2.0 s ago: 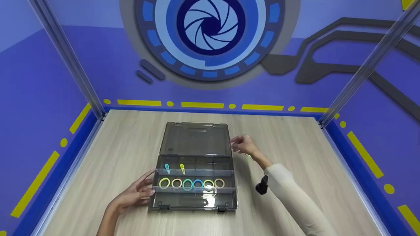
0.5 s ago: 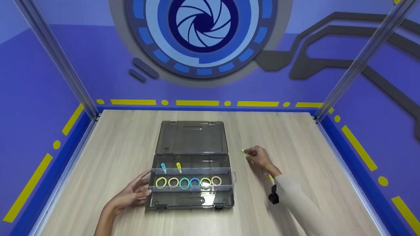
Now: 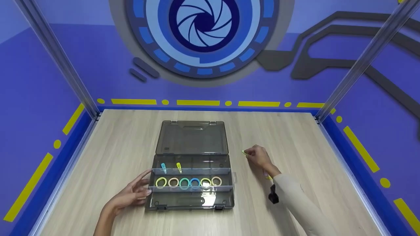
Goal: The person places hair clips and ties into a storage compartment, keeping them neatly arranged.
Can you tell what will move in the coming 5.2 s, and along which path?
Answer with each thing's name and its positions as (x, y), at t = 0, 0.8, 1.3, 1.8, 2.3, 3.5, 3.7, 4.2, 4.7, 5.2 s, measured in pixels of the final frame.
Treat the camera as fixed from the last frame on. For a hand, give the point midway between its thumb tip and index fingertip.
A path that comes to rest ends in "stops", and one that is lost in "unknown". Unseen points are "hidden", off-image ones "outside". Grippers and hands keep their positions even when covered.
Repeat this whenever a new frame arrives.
light green hair clip: (245, 153) (246, 155) (240, 150) (223, 147) (203, 156) (192, 166) stops
right hand: (248, 156) (251, 157) (244, 152) (227, 150) (207, 158) (198, 166) (198, 166) (198, 164) (208, 159) (229, 155)

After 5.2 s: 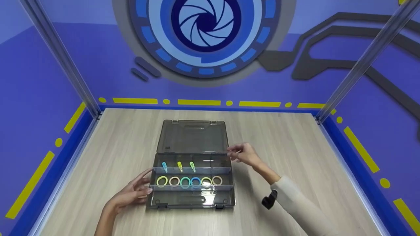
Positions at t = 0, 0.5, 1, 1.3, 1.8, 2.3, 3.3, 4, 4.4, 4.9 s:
pink hair clip: (265, 171) (265, 171) (265, 171) (265, 171) (266, 172) (264, 172) (263, 172) (262, 171) (257, 165) (245, 156)
right hand: (230, 154) (250, 157) (263, 163) (265, 168) (266, 171) (266, 171) (266, 172) (265, 173) (261, 167) (248, 160)

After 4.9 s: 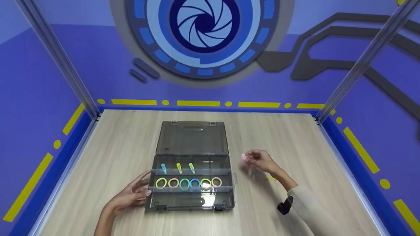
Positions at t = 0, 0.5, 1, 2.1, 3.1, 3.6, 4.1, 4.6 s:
pink hair clip: (244, 157) (229, 155) (218, 155) (203, 165) stops
right hand: (247, 161) (232, 159) (221, 158) (209, 167) (209, 166) (224, 159) (251, 162) (266, 171)

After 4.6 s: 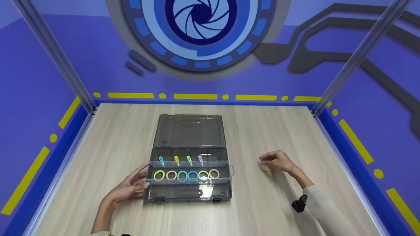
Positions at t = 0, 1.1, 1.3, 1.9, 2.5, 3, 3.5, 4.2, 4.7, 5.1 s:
yellow hair clip: (268, 170) (268, 169) (267, 168) (266, 169) (264, 167) (259, 162) (246, 156) (233, 149) (223, 148) (217, 150)
right hand: (263, 163) (272, 173) (270, 171) (267, 171) (266, 168) (261, 164) (249, 158) (235, 151) (226, 149) (220, 152)

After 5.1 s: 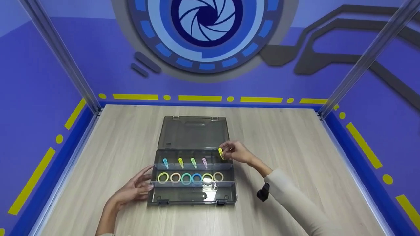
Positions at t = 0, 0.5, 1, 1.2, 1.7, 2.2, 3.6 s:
yellow hair clip: (221, 153) (217, 157) (215, 159) stops
right hand: (225, 154) (221, 159) (219, 162) (219, 162) (222, 163) (223, 162) (252, 155)

